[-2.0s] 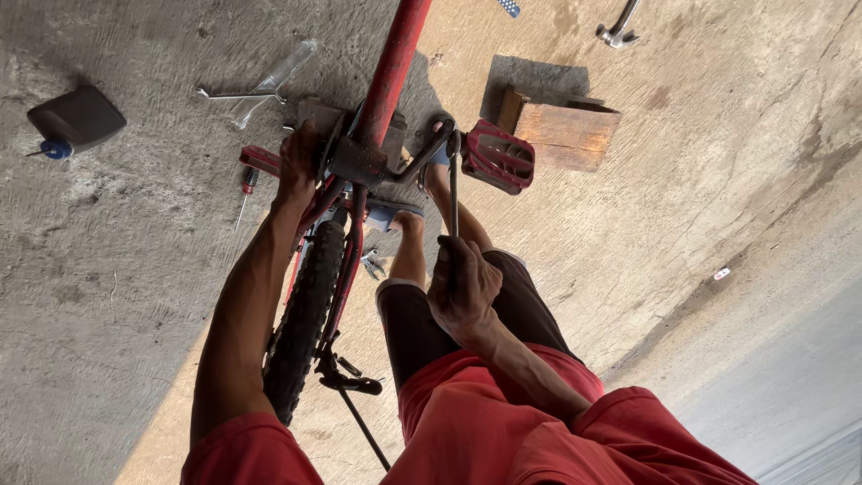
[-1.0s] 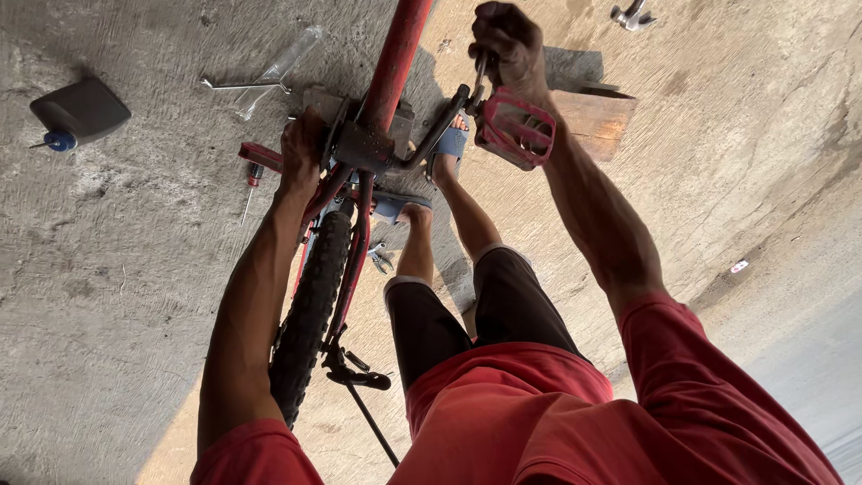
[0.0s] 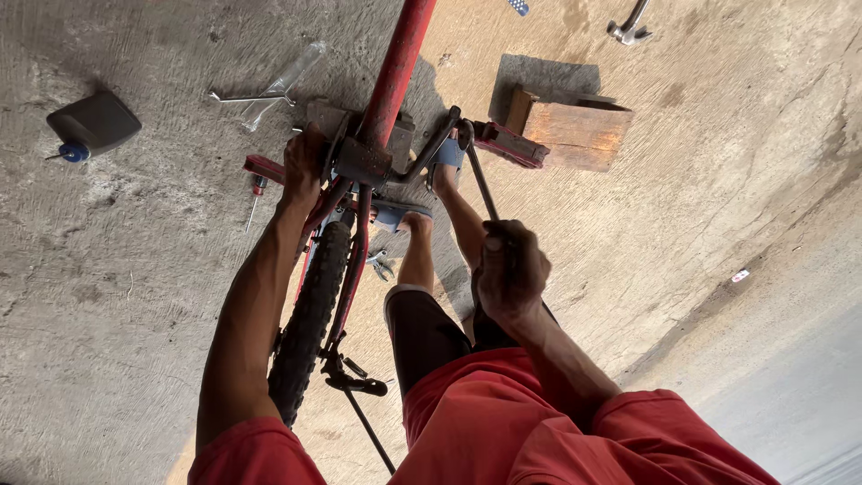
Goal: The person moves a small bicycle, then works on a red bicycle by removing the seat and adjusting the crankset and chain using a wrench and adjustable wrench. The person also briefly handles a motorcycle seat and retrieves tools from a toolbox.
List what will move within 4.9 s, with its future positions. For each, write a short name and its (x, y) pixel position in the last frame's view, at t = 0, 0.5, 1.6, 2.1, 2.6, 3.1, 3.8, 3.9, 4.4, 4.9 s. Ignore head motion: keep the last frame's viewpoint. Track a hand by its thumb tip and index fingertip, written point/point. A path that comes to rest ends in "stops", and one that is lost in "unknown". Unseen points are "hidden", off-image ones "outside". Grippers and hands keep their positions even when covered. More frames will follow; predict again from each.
steel combination wrench: (483, 186) (453, 183) (419, 181) stops
red plastic pedal: (512, 145) (512, 145) (509, 118) (515, 127) (520, 164) (523, 129) (521, 131) (525, 134) (517, 148) (510, 173)
left hand: (318, 127)/(325, 143) (321, 128)/(324, 134) (320, 121)/(326, 137) (324, 124)/(334, 133) (322, 121)/(332, 130) (330, 120)/(333, 121) (333, 131)/(336, 135) (336, 132)/(334, 142) (333, 134)/(329, 117) (331, 144)/(323, 144)
right hand: (504, 229)/(500, 215) (458, 219)/(462, 193) (468, 118)/(493, 119) (468, 131)/(494, 127) (472, 137)/(476, 137) (478, 125)/(489, 132) (461, 119)/(487, 130) (475, 129)/(494, 131) (467, 169)/(486, 147) (470, 163)/(480, 167)

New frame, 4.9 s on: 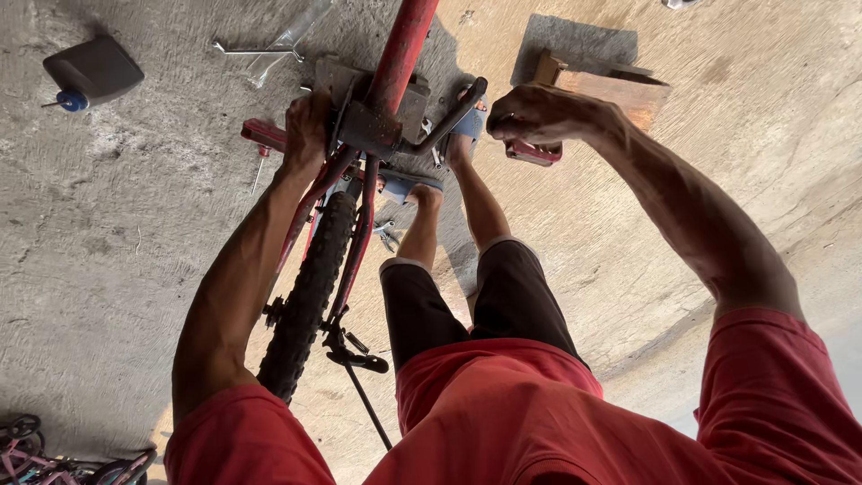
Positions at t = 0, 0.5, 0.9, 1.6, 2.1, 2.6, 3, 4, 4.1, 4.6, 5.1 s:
red plastic pedal: (533, 145) (438, 40) stops
large adjustable wrench: hidden hidden hidden hidden hidden hidden hidden outside outside (61, 356) outside
red bicycle: (369, 129) (362, 129) (368, 120) (384, 75) stops
left hand: (340, 103)/(332, 103) (360, 126)/(337, 107) (330, 62)/(335, 81) outside (312, 410)/(305, 405) (103, 397)/(104, 390) outside outside outside outside (115, 172)/(132, 158)
right hand: (491, 133)/(501, 137) (389, 156)/(397, 129) (460, 177)/(460, 164) (531, 234)/(532, 229) (364, 351)/(368, 338) (117, 393)/(114, 378) outside outside outside (38, 324)/(58, 318) (177, 483)/(202, 460)

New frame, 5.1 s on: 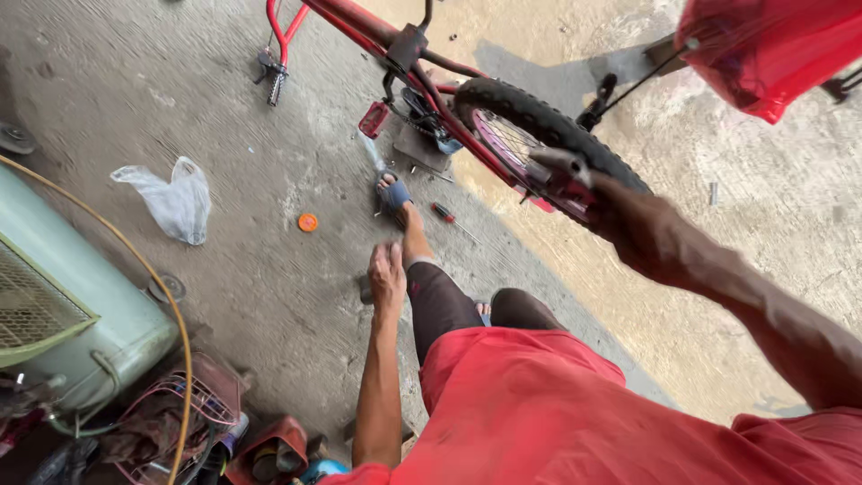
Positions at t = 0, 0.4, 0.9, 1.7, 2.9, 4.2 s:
large adjustable wrench: (613, 202) (536, 70) (484, 93) (477, 98) (482, 88) (487, 89)
red bicycle: (405, 50) outside (404, 12) (405, 21) (404, 36) (390, 13)
left hand: (395, 241)/(394, 236) (391, 96)/(389, 98) (389, 129)/(406, 136) (396, 140)/(413, 145) (411, 145)/(424, 147) (430, 116)/(415, 111)
right hand: (592, 219)/(574, 190) (522, 64)/(516, 69) (476, 93)/(465, 73) (472, 108)/(460, 72) (474, 92)/(464, 75) (475, 89)/(482, 88)

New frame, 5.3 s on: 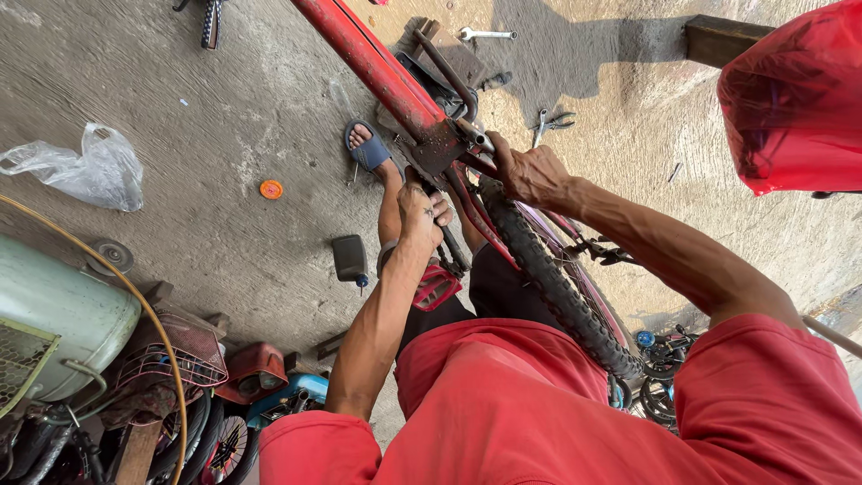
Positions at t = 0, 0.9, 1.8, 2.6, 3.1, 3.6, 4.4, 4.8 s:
large adjustable wrench: (519, 167) (543, 131) (461, 63) (470, 66) stops
red bicycle: (438, 147) (430, 151) (414, 215) (422, 163) (417, 161) (414, 162) (409, 161) (406, 162)
left hand: (411, 173)/(425, 177) (395, 178)/(434, 175) (389, 245)/(420, 252) (404, 196)/(415, 186) (397, 192)/(406, 186) (387, 193)/(404, 186) (387, 194)/(404, 190) (383, 198)/(407, 194)
right hand: (494, 165)/(491, 132) (489, 109)/(498, 116) (462, 83)/(452, 72) (452, 135)/(454, 92) (454, 133)/(450, 81) (451, 140)/(443, 80) (449, 134)/(454, 75) (443, 136)/(442, 79)

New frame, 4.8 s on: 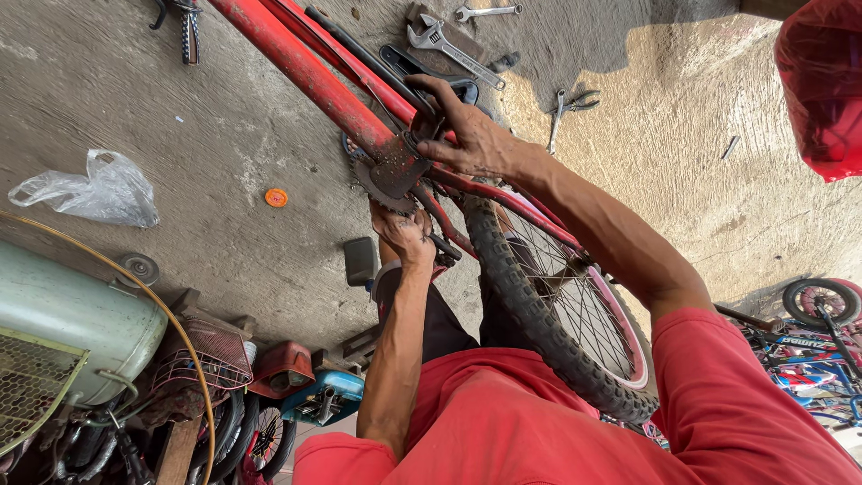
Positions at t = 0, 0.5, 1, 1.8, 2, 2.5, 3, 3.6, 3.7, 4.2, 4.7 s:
right hand: (411, 145)/(405, 78) (421, 141)/(439, 128) (420, 140)/(430, 132) (407, 140)/(406, 81) (411, 127)/(423, 95) (406, 130)/(413, 90) (406, 144)/(408, 88) (415, 120)/(427, 90) (417, 128)/(422, 91) (417, 143)/(418, 91) (415, 130)/(425, 94)

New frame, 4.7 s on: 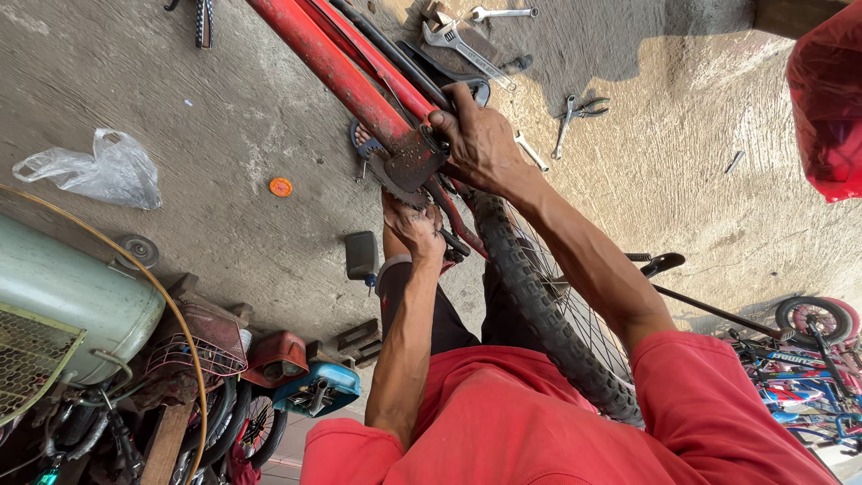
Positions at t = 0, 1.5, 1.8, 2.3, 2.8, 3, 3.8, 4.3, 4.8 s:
metal crank locknut: (436, 133) (437, 135) (436, 136) (438, 137) (440, 134) (445, 132) (451, 120) (390, 42) hidden
left hand: (389, 198)/(403, 184) (388, 199)/(399, 186) (387, 204)/(400, 186) (381, 202)/(409, 190) (387, 202)/(403, 189) (386, 201)/(403, 186) (393, 204)/(409, 188) (398, 193)/(408, 179) (393, 210)/(406, 203)
right hand: (430, 125)/(441, 90) (433, 129)/(436, 83) (434, 130)/(431, 82) (440, 133)/(438, 79) (446, 154)/(440, 88) (447, 162)/(440, 81) (442, 152)/(438, 75) (391, 85)/(389, 29) (447, 37)/(451, 8)

